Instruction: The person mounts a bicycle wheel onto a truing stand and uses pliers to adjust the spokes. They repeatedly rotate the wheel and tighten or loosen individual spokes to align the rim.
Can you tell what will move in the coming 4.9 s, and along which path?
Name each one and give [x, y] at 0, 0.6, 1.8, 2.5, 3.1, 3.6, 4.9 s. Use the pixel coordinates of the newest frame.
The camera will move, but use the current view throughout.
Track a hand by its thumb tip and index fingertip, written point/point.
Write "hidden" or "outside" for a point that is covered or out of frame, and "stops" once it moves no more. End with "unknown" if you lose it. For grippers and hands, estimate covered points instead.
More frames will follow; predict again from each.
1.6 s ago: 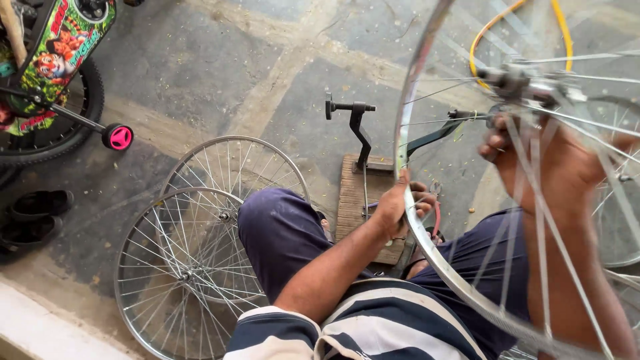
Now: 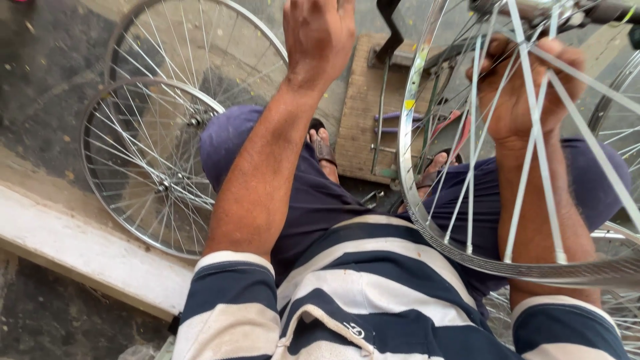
silver spoked bicycle wheel: [530, 60] [533, 34] [479, 39] [462, 36] [475, 31] [482, 25] [419, 69]
right hand: [553, 49]/[520, 47] [505, 52]/[493, 36] [598, 53]/[624, 24] [600, 56]/[596, 24] [608, 55]/[607, 20] [608, 37]/[591, 11] [414, 150]/[411, 156]

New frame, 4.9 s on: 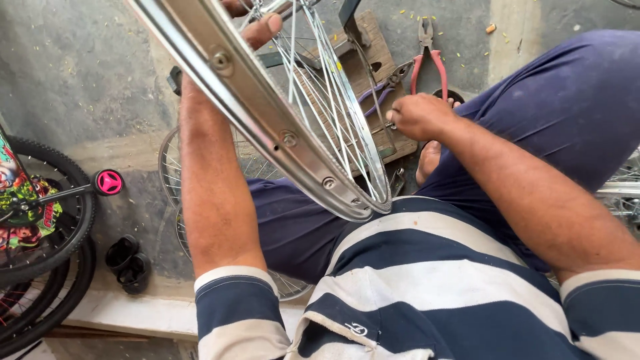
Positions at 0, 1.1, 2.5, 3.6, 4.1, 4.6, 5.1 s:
silver spoked bicycle wheel: [285, 90] [280, 49] [283, 41] [293, 101] [282, 92] [287, 58] [283, 58]
left hand: [269, 32]/[255, 5] [271, 39]/[260, 23] [284, 41]/[261, 7] [281, 45]/[268, 12] [283, 49]/[264, 14] [276, 49]/[265, 32] [284, 59]/[264, 33]
right hand: [390, 117]/[398, 120] [388, 131]/[389, 133] [392, 131]/[393, 125] [387, 138]/[389, 131] stops

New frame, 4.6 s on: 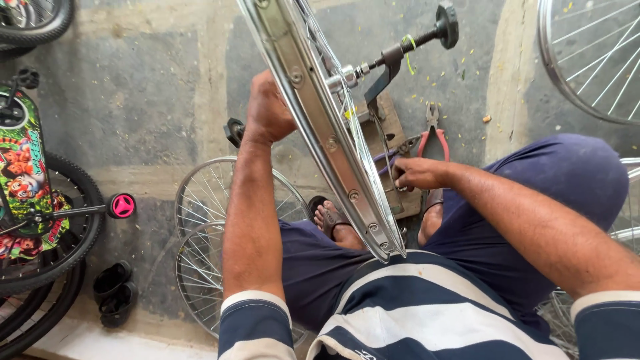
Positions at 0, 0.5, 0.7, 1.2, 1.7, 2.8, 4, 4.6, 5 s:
silver spoked bicycle wheel: [320, 105] [314, 108] [317, 103] [315, 103] [311, 96] [313, 114] [305, 120] stops
left hand: [319, 96]/[312, 81] [325, 104]/[313, 82] [322, 102]/[311, 87] [326, 107]/[315, 88] [329, 113]/[318, 84] [328, 116]/[310, 82] [266, 93]/[249, 90] stops
right hand: [398, 186]/[398, 185] [400, 185]/[399, 183] [402, 187]/[402, 182] [458, 89]/[476, 59] [458, 26]/[447, 17] [456, 34]/[446, 29] [408, 44]/[418, 40] [415, 35]/[429, 22] [407, 38]/[423, 19]

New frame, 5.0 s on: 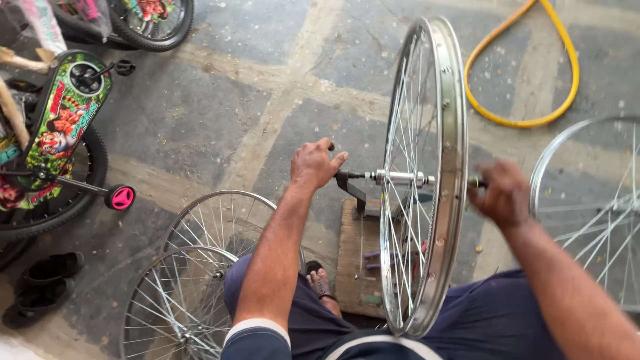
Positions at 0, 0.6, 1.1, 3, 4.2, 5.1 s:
right hand: [469, 163]/[482, 156] [479, 177]/[484, 168] [482, 167]/[492, 163] [462, 169]/[478, 177] [454, 169]/[473, 174] [455, 160]/[468, 164]

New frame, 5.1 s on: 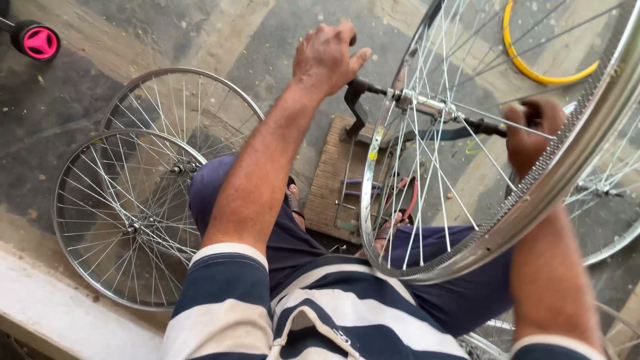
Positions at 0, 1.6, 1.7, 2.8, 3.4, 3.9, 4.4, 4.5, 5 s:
left hand: [368, 51]/[350, 40] [374, 48]/[349, 34] [376, 48]/[353, 29] [390, 86]/[355, 68] [386, 89]/[376, 58] [395, 91]/[394, 64] [386, 76]/[389, 60] [391, 75]/[389, 58] [398, 104]/[400, 66]
right hand: [504, 99]/[511, 107] [512, 100]/[515, 108] [512, 100]/[515, 108] [446, 122]/[471, 91] [447, 126]/[471, 91] [442, 129]/[460, 95] [439, 129]/[461, 93] [439, 129]/[460, 93] [452, 124]/[467, 87]

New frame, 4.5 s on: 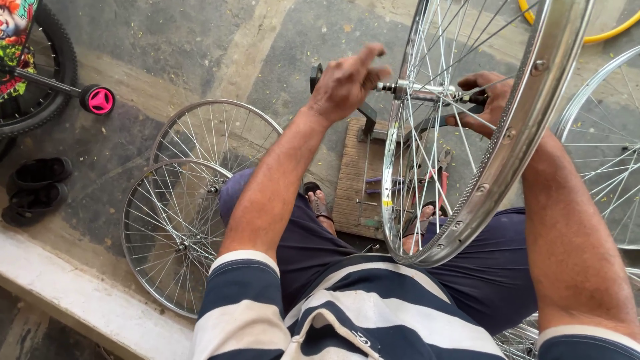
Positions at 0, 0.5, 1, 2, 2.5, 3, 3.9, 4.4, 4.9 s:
silver spoked bicycle wheel: [455, 105] [455, 105] [455, 105] [469, 106] [445, 97] [440, 97] [448, 90] [393, 134] [375, 123]
left hand: [385, 83]/[381, 67] [395, 111]/[392, 73] [389, 100]/[388, 86] [448, 117]/[465, 60] [360, 211]/[364, 209] [387, 253]/[379, 235] [378, 236]/[380, 230] [368, 239]/[369, 239] [308, 186]/[293, 175]
right hand: [446, 127]/[464, 86] [458, 120]/[468, 80] [454, 124]/[469, 82] [457, 104]/[460, 91] [462, 101]/[464, 95] [460, 94]/[467, 94] [466, 92]/[469, 85] unknown

